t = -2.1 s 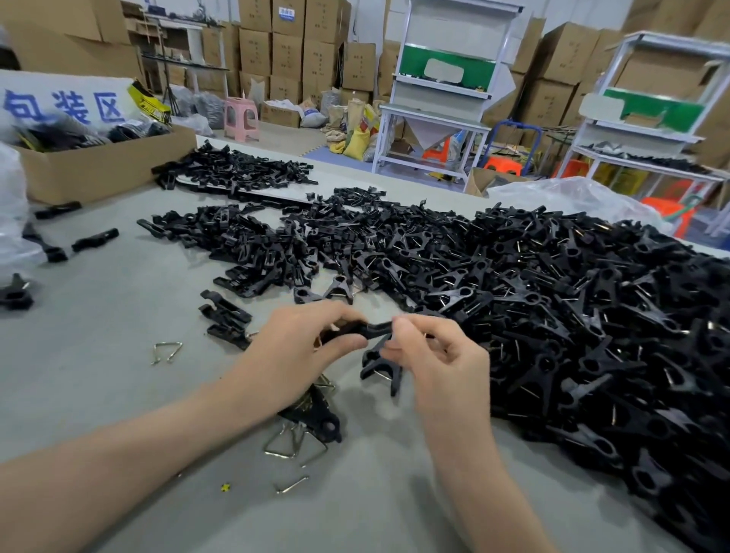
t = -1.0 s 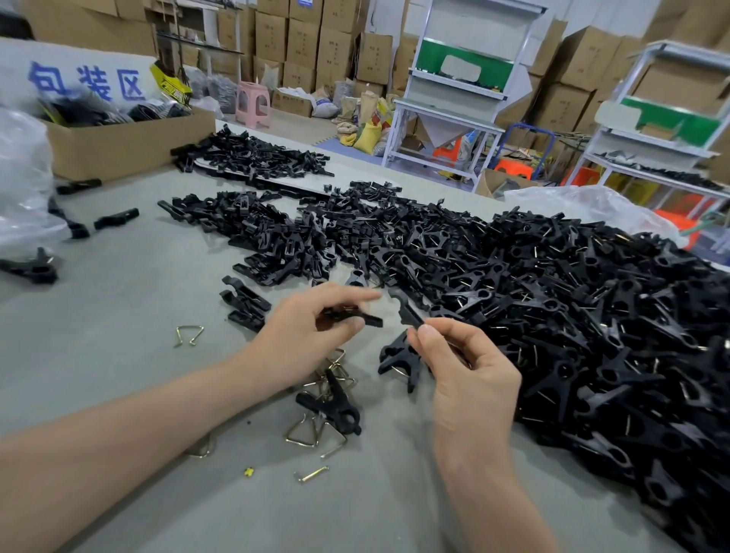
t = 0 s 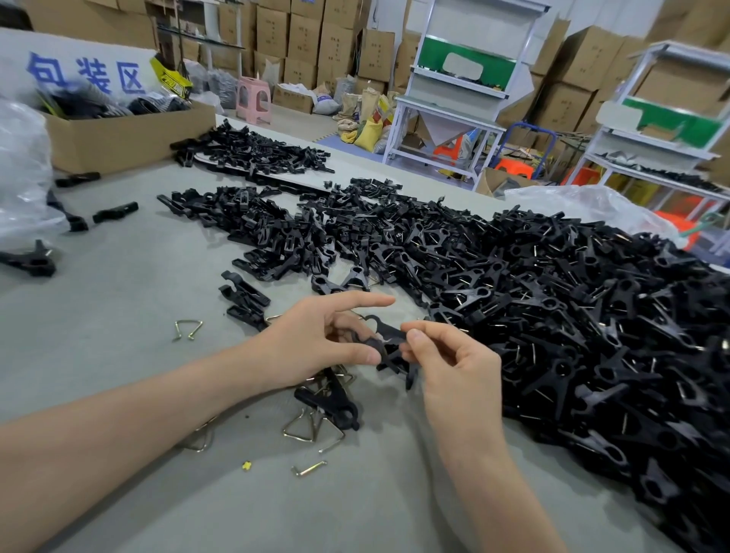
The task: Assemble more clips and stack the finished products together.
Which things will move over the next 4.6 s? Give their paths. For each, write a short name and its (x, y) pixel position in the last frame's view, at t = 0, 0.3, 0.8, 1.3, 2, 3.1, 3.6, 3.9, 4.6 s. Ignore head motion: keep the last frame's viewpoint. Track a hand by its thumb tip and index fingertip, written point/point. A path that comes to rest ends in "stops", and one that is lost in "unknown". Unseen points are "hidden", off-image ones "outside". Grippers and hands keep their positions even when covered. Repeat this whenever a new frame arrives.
black plastic clip: (388, 340) (382, 345) (384, 348) (373, 324) (383, 332) (386, 339) (388, 343) (386, 342) (391, 338)
metal wire spring: hidden hidden (402, 331) (419, 332) (407, 338) (405, 345) (398, 338) hidden hidden
left hand: (385, 360)/(399, 298) (384, 361)/(401, 296) (389, 359)/(388, 335) (382, 346)/(379, 319) (379, 349)/(391, 319) (383, 351)/(391, 329) (383, 356)/(385, 334) (385, 358)/(379, 332) (390, 343)/(401, 320)
right hand: (410, 330)/(399, 324) (402, 334)/(390, 328) (410, 337)/(401, 321) (424, 332)/(427, 322) (412, 335)/(409, 329) (412, 337)/(413, 339) (406, 332)/(408, 339) (393, 338)/(401, 347) (397, 334)/(365, 323)

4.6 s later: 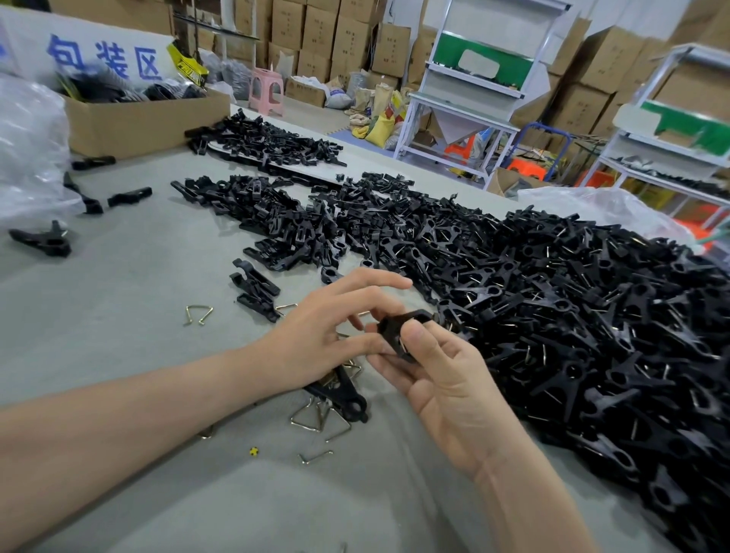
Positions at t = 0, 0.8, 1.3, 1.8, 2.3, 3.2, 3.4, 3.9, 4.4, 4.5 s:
black plastic clip: (401, 331) (409, 330) (428, 318) hidden hidden hidden hidden hidden hidden hidden
black plastic clip: (367, 272) (367, 272) (367, 272) (367, 272) (384, 259) (465, 229) hidden hidden hidden hidden
left hand: (400, 336)/(412, 313) (373, 344)/(414, 312) (388, 336)/(427, 292) (369, 297)/(388, 264) (370, 265)/(387, 269) (457, 234)/(454, 233) (485, 255)/(500, 212) (393, 274)/(401, 269) (426, 292)/(430, 276) (425, 295)/(423, 284)
right hand: (408, 326)/(375, 315) (407, 325)/(381, 325) (395, 314)/(411, 287) (454, 310)/(534, 252) (433, 323)/(438, 283) (417, 331)/(405, 305) (415, 332)/(404, 308) (414, 329)/(401, 310) stops

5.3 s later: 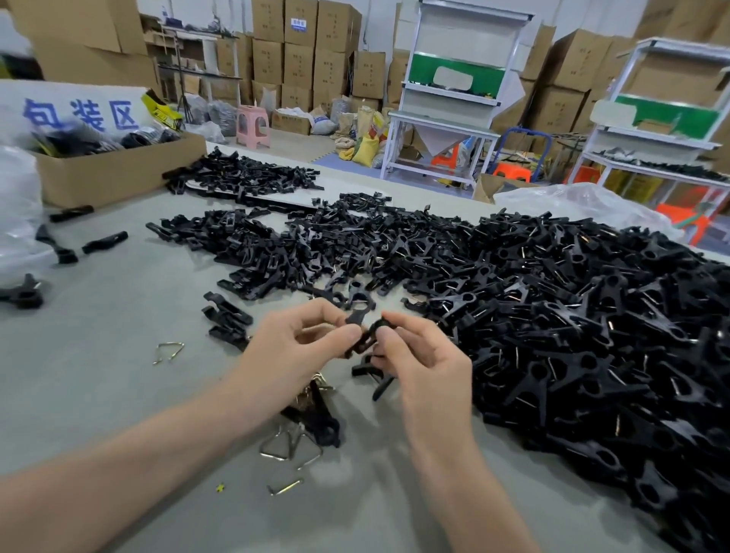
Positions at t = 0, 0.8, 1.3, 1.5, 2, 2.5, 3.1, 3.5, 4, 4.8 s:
black plastic clip: (367, 336) (367, 334) (360, 330) (359, 330) (352, 342) (336, 334) (362, 351) (360, 353) (360, 354) (355, 344)
metal wire spring: hidden hidden hidden hidden (316, 325) (316, 325) (316, 325) (316, 325) (311, 346) (321, 325)
left hand: (366, 334)/(355, 338) (355, 345)/(349, 338) (356, 343)/(364, 333) (357, 345)/(363, 335) (360, 351)/(369, 321) (350, 332)/(353, 325) (350, 331)/(351, 344) (341, 351)/(356, 331) (333, 349)/(332, 347) (323, 338)/(360, 320)
right hand: (376, 332)/(377, 315) (360, 346)/(379, 323) (368, 345)/(363, 333) (367, 344)/(361, 333) (363, 346)/(349, 338) (319, 360)/(339, 326) (340, 366)/(351, 347) (349, 370)/(362, 359) (342, 366)/(360, 361) (345, 360)/(352, 346)

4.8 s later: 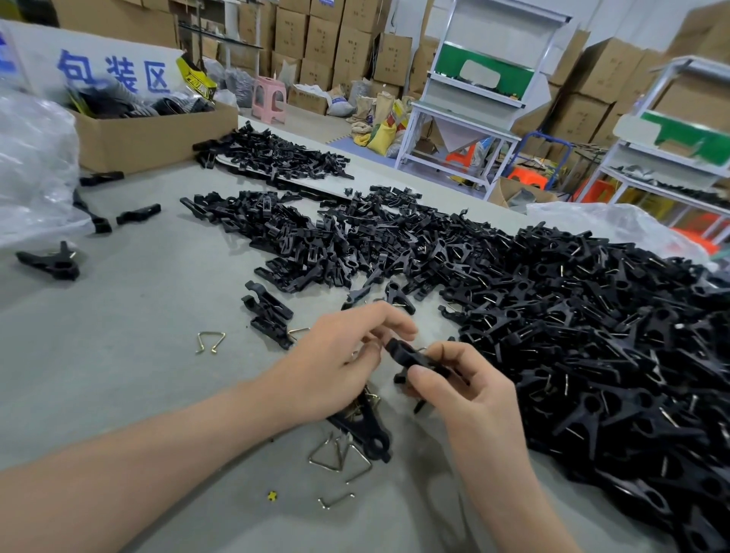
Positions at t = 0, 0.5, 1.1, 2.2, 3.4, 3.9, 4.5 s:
black plastic clip: (413, 358) (420, 358) (418, 351) (359, 267) (349, 266) (355, 269) (318, 255)
metal wire spring: (420, 350) (426, 342) (450, 349) (469, 353) (375, 357) hidden hidden
left hand: (375, 346)/(417, 332) (404, 364)/(422, 342) (405, 364)/(415, 339) (350, 276)/(351, 271) (339, 271)/(340, 267) (344, 274)/(347, 268) (315, 256)/(315, 256)
right hand: (406, 375)/(412, 360) (402, 373)/(422, 343) (456, 347)/(458, 349) (468, 353)/(463, 361) (391, 362)/(388, 359) (377, 373)/(368, 362) (329, 379)/(335, 348)

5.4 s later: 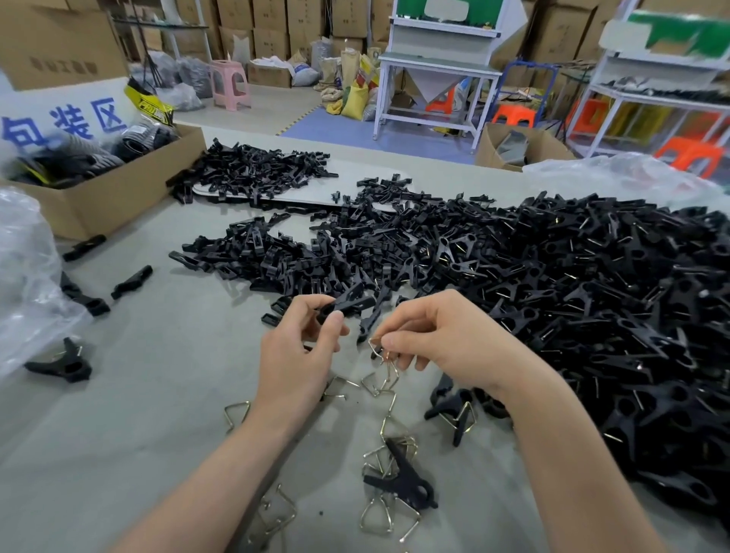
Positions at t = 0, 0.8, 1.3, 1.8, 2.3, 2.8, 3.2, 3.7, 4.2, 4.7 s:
black plastic clip: (342, 307) (338, 304) (324, 304) (237, 259) (254, 264) (349, 298) (355, 309) (363, 317) (370, 322) (372, 325)
tangled wire springs: (382, 359) (351, 346) (340, 369) (345, 404) stops
black plastic clip: hidden hidden hidden (390, 337) (420, 373) stops
metal wire spring: hidden hidden hidden hidden (388, 331) (395, 338) (385, 304) (387, 316) stops
left hand: (340, 310)/(340, 305) (340, 310)/(337, 300) (325, 302)/(326, 297) (224, 270)/(229, 267) (242, 271)/(247, 268) (340, 308)/(338, 296) (348, 324)/(349, 310) (356, 333)/(360, 315) (366, 341)/(366, 323) (370, 343)/(370, 325)
right hand: (382, 340)/(372, 345) (356, 335)/(346, 333) (345, 367)/(328, 360) (382, 353)/(382, 318) (407, 335)/(420, 305) (385, 332)/(392, 328) (385, 308)/(384, 306) (384, 303)/(388, 305) (381, 311)/(393, 300) (375, 313)/(395, 311)

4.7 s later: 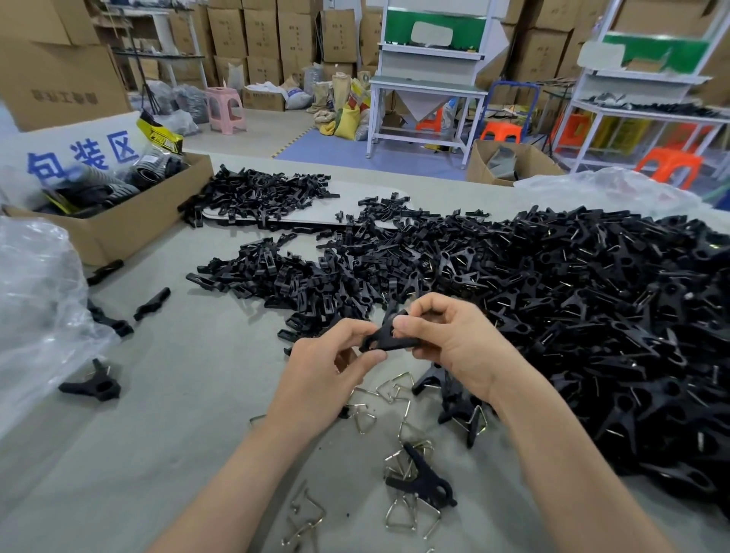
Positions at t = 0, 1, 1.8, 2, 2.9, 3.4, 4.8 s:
black plastic clip: (387, 335) (389, 324) (479, 377) (580, 330) hidden hidden hidden
metal wire spring: (257, 421) (257, 421) (257, 431) (257, 434) (395, 413) (404, 422) (438, 400)
black plastic clip: (311, 376) (311, 376) (311, 376) (311, 376) (308, 377) (306, 377) (392, 406)
left hand: (385, 353)/(386, 335) (385, 336)/(392, 304) (270, 417)/(269, 387) (262, 436)/(264, 431) (384, 404)/(390, 397) (316, 378)/(328, 357) (385, 406)/(389, 397)
right hand: (390, 324)/(407, 322) (407, 323)/(362, 321) (465, 392)/(444, 356) (534, 340)/(549, 296) (400, 399)/(398, 417) (404, 400)/(409, 411) (406, 396)/(418, 402)

